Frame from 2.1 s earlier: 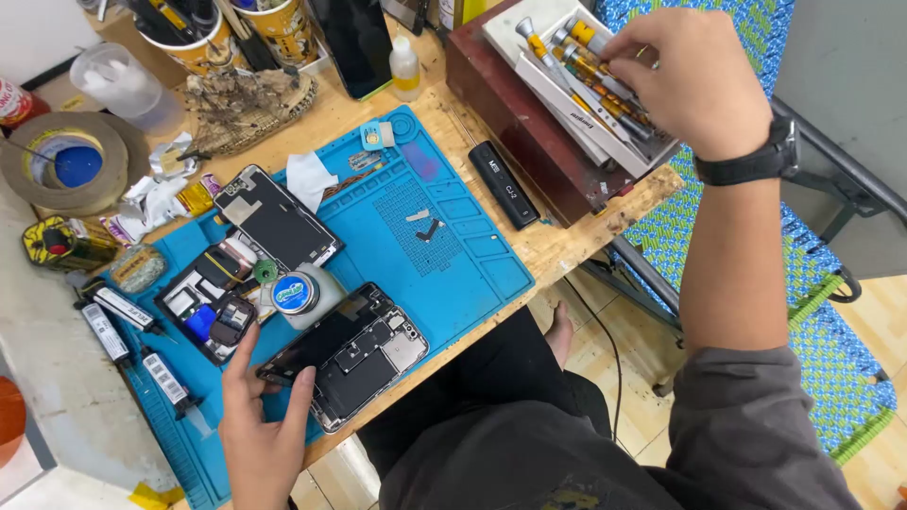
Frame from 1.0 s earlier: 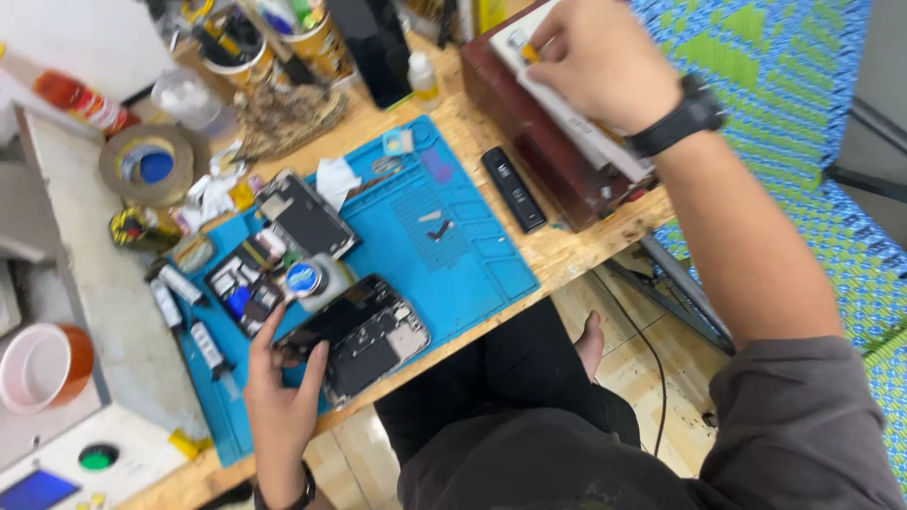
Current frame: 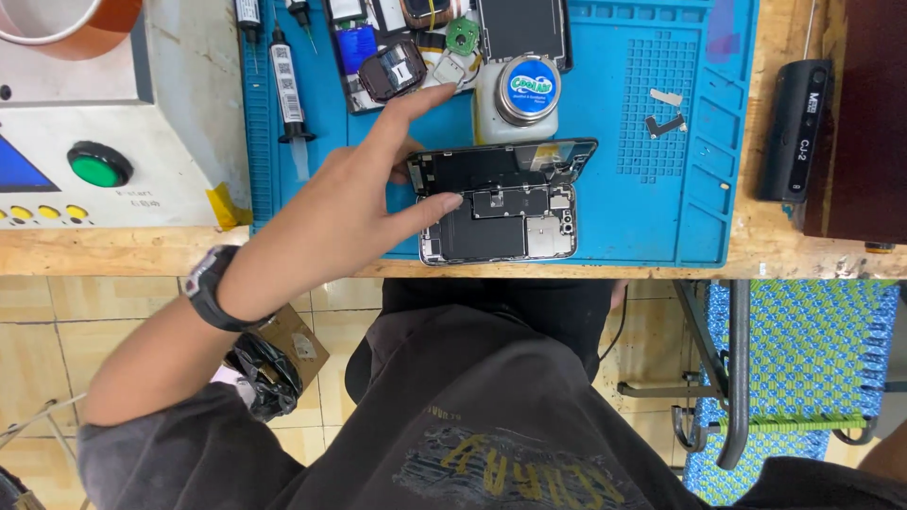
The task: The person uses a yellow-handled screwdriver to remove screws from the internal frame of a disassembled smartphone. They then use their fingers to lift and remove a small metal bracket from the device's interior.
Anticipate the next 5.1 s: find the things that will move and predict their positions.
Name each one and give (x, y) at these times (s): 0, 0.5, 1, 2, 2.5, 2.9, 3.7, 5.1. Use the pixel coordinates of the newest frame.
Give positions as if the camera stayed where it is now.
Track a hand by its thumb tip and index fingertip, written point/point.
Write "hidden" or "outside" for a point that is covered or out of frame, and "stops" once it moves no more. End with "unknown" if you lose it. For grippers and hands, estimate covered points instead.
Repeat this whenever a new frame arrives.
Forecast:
yellow-handled precision screwdriver: (802, 175) (664, 247) (605, 155) (594, 159) (575, 155) (568, 149) (568, 158) (605, 168)
opened smartphone with hinged screen: (499, 207) (499, 193) (488, 176) (489, 179) (488, 179) (485, 179) (487, 184) (493, 185)
left hand: (455, 209)/(449, 88) (455, 200)/(442, 119) (447, 182)/(438, 111) (446, 183)/(443, 120) stops
right hand: (886, 326)/(863, 310) (639, 247)/(685, 244) (599, 175)/(655, 140) (593, 183)/(640, 150) (571, 173)/(601, 153) (567, 170)/(600, 145) (558, 190)/(608, 164) (597, 184)/(662, 161)

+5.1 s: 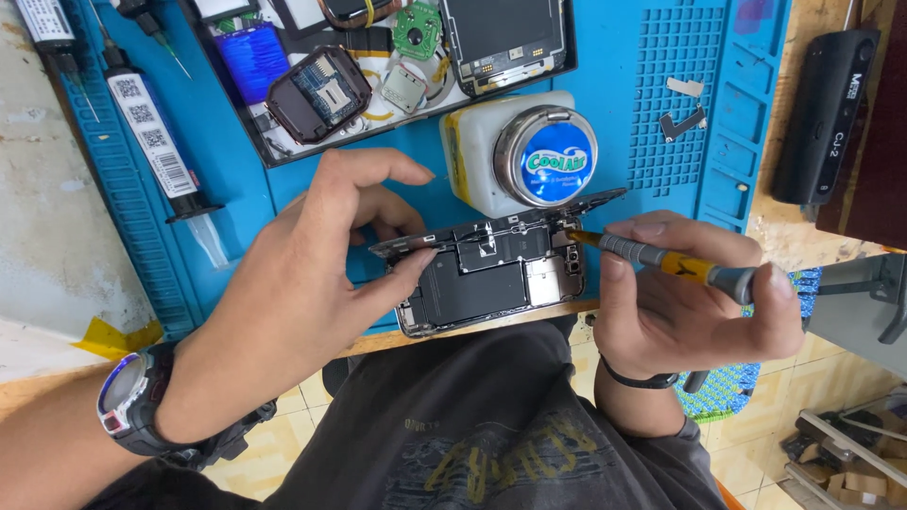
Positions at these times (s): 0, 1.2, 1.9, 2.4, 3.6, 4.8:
yellow-handled precision screwdriver: (655, 256) (715, 249) (731, 261) (792, 332) (637, 277) (616, 296)
right hand: (626, 248)/(761, 281) (714, 217)/(683, 199) (719, 230)/(711, 220) (755, 316)/(762, 293) (614, 272)/(700, 306) (592, 314)/(671, 336)

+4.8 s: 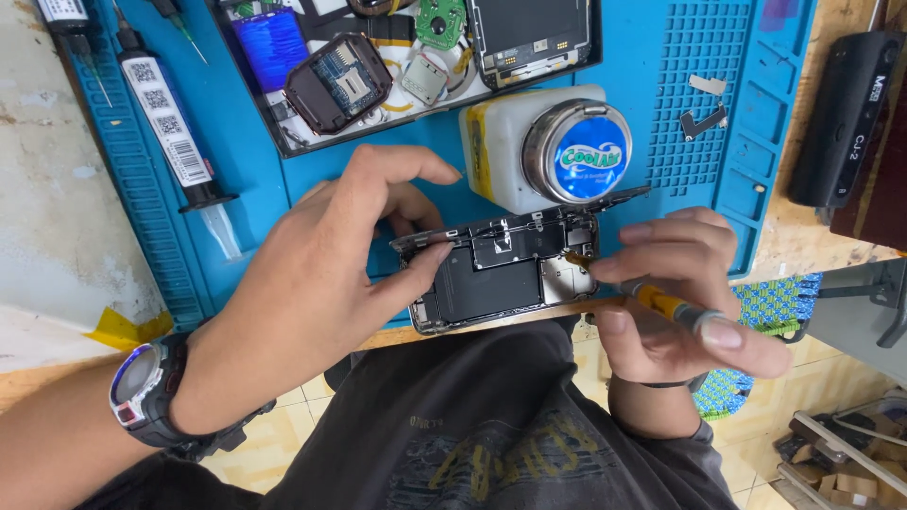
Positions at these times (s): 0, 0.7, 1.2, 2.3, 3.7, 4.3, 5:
yellow-handled precision screwdriver: (641, 293) (641, 295) (641, 294) (759, 269) (815, 328) (665, 283) (627, 264)
opened smartphone with hinged screen: (503, 265) (511, 264) (511, 263) (523, 261) (529, 267) (508, 269) (493, 265)
left hand: (440, 256)/(439, 178) (447, 258)/(442, 177) (448, 257)/(444, 176) (443, 257)/(436, 168) (455, 259)/(448, 177) (454, 253)/(461, 230) (447, 248)/(454, 228)
right hand: (614, 311)/(700, 335) (597, 276)/(710, 347) (596, 271)/(708, 343) (732, 231)/(728, 219) (781, 309)/(782, 287) (638, 266)/(764, 325) (605, 247)/(701, 295)

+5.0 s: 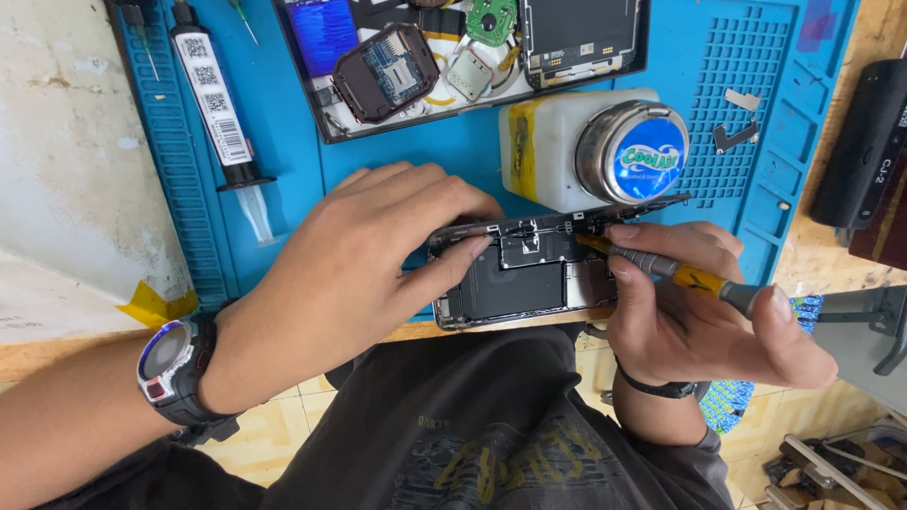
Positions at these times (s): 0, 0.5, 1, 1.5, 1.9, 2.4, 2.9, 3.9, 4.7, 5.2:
yellow-handled precision screwdriver: (667, 269) (632, 265) (625, 280) (630, 284) (646, 290) (648, 286) (653, 284) (765, 273) (737, 265) (787, 279)
opened smartphone with hinged screen: (527, 264) (527, 268) (528, 277) (530, 280) (537, 280) (536, 281) (537, 279) (557, 262) (562, 268) (558, 273)
left hand: (482, 244)/(490, 224) (485, 248)/(489, 228) (481, 253)/(486, 235) (483, 257)/(486, 234) (484, 255)/(491, 232) (484, 256)/(492, 232) (484, 254)/(490, 229) (497, 241)/(494, 224) (500, 246)/(498, 230) (500, 252)/(497, 231)
right hand: (640, 253)/(750, 302) (608, 253)/(691, 309) (593, 290)/(683, 320) (606, 286)/(700, 335) (638, 280)/(718, 322) (625, 289)/(726, 320) (614, 263)/(741, 334) (735, 241)/(746, 222) (741, 233)/(721, 225) (766, 256)/(754, 241)

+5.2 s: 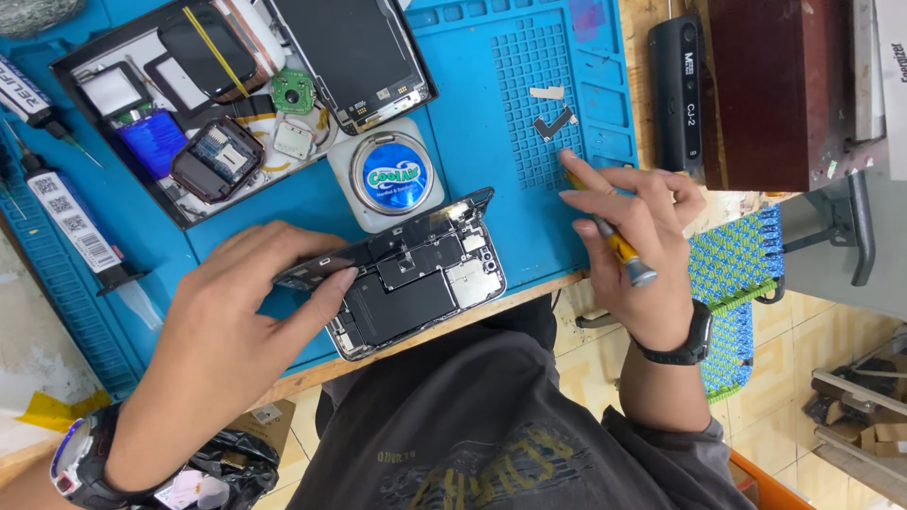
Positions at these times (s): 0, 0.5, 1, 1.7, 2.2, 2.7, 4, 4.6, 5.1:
yellow-handled precision screwdriver: (605, 228) (604, 285) (482, 279) (479, 278) (479, 293) (445, 310) (465, 322) (476, 308) (639, 315)
opened smartphone with hinged screen: (410, 278) (404, 282) (382, 284) (381, 285) (382, 284) (387, 302) (410, 296) (408, 292) (412, 285)
left hand: (347, 274)/(344, 257) (350, 277)/(343, 255) (334, 278)/(336, 257) (334, 278)/(332, 259) (336, 280)/(336, 260) (345, 308)/(327, 247) (361, 299)/(334, 257) (362, 292)/(335, 251) (363, 283)/(339, 242)
right hand: (582, 214)/(572, 204) (576, 280)/(680, 267) (478, 274)/(531, 295) (477, 278)/(524, 294) (463, 287)/(490, 302) (450, 304)/(461, 340) (448, 325)/(483, 349) (462, 301)/(520, 330) (599, 295)/(614, 268)

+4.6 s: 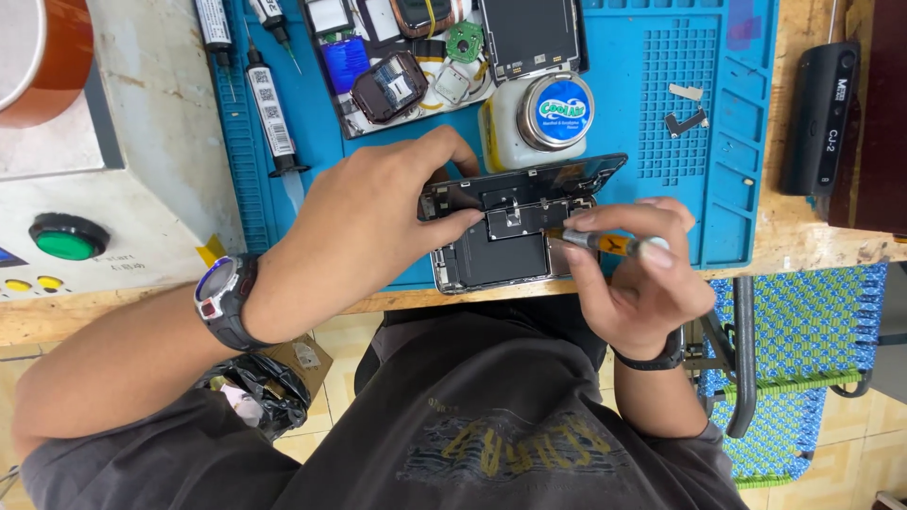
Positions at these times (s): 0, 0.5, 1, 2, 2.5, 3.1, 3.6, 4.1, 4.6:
yellow-handled precision screwdriver: (594, 241) (746, 298) (710, 237) (716, 249) (713, 263) (551, 213) (548, 211) (523, 217) (526, 217)
opened smartphone with hinged screen: (517, 229) (520, 227) (521, 223) (519, 224) (507, 224) (498, 224) stops
left hand: (476, 220)/(464, 177) (479, 213)/(466, 173) (477, 212)/(464, 171) (475, 212)/(468, 174) (475, 211)/(464, 177) (466, 206)/(446, 196) stops
right hand: (572, 242)/(646, 254) (705, 273)/(728, 248) (710, 220)/(677, 198) (697, 223)/(699, 225) (672, 262)/(835, 284) (549, 210)/(590, 225) (541, 208)/(586, 220) (528, 215)/(543, 236) (529, 212)/(546, 237)

